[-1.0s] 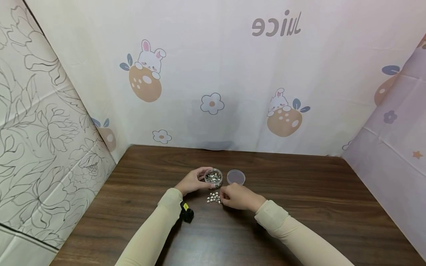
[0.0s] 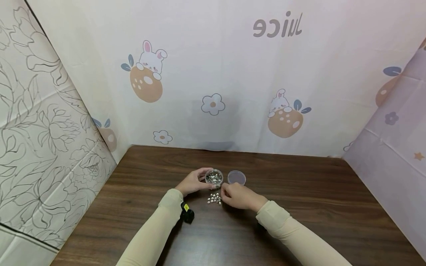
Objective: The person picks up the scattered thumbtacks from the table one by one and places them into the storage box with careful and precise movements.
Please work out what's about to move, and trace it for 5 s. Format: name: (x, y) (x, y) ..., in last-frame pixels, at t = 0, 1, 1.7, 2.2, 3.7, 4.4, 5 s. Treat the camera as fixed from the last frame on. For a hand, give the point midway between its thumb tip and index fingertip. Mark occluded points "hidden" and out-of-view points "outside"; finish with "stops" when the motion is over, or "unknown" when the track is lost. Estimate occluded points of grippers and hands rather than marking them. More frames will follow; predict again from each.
silver thumbtack: (222, 194) (218, 175) (216, 173) hidden hidden hidden hidden
silver thumbtack: (217, 194) (217, 194) (217, 194) (217, 194) (217, 193) (219, 189) (222, 183)
right hand: (229, 197) (225, 177) (223, 174) (223, 182) (224, 194) (226, 191) (229, 186)

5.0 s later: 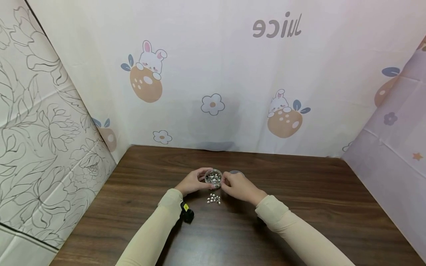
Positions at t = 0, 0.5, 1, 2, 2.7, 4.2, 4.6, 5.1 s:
silver thumbtack: (222, 183) (219, 177) (218, 174) hidden hidden hidden hidden hidden
silver thumbtack: (219, 197) (219, 197) (219, 197) (219, 197) (219, 197) (221, 188) (220, 181) (219, 175)
right hand: (228, 185) (226, 179) (224, 176) (226, 186) (226, 197) (228, 192) (226, 183) (224, 178)

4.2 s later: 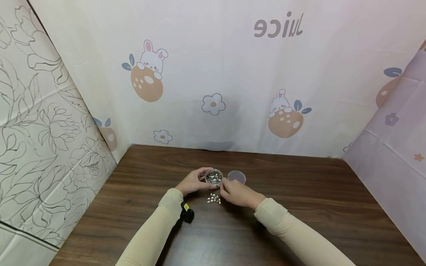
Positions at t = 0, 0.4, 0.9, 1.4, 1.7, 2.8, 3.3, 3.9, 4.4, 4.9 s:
silver thumbtack: (221, 188) (221, 181) (219, 175) hidden hidden hidden hidden hidden hidden hidden
silver thumbtack: (220, 202) (220, 202) (220, 202) (220, 202) (220, 202) (220, 202) (219, 203) (219, 201) (219, 192) (218, 181)
right hand: (228, 192) (227, 183) (224, 178) (224, 178) (224, 185) (225, 204) (227, 203) (226, 201) (225, 193) (224, 182)

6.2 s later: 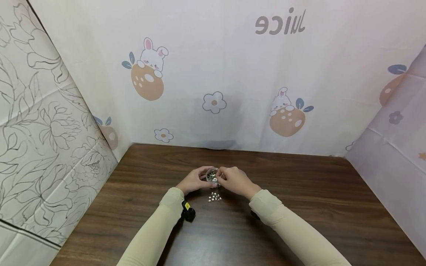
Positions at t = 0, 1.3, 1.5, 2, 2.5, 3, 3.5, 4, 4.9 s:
silver thumbtack: (220, 198) (220, 198) (220, 198) (221, 197) (221, 192) (220, 180) (218, 175) (217, 174) hidden
right hand: (224, 179) (226, 200) (227, 199) (229, 197) (229, 195) (227, 182) (225, 176) (223, 175) (226, 191)

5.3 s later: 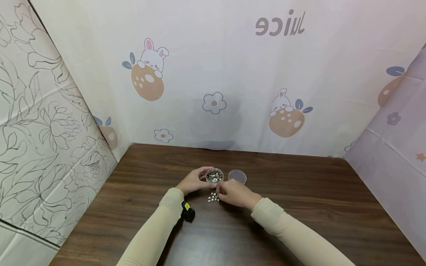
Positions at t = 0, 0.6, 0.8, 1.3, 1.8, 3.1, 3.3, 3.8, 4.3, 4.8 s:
silver thumbtack: (218, 196) (217, 195) (217, 195) (218, 192) (220, 184) (216, 174) hidden hidden hidden hidden
right hand: (224, 195) (224, 196) (225, 196) (225, 195) (225, 186) (222, 177) (223, 178) (224, 183) (224, 195) (224, 201)

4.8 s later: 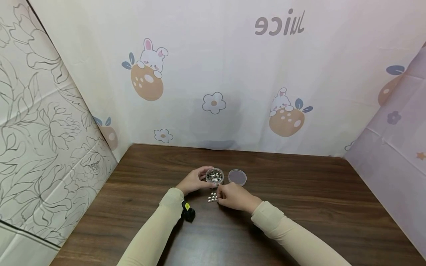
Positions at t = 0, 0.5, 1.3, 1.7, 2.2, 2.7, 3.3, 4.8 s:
silver thumbtack: (218, 199) (218, 199) (218, 192) (219, 182) (218, 175) (216, 172) hidden hidden
right hand: (224, 201) (224, 201) (225, 195) (225, 184) (224, 176) (222, 173) (223, 179) (223, 197)

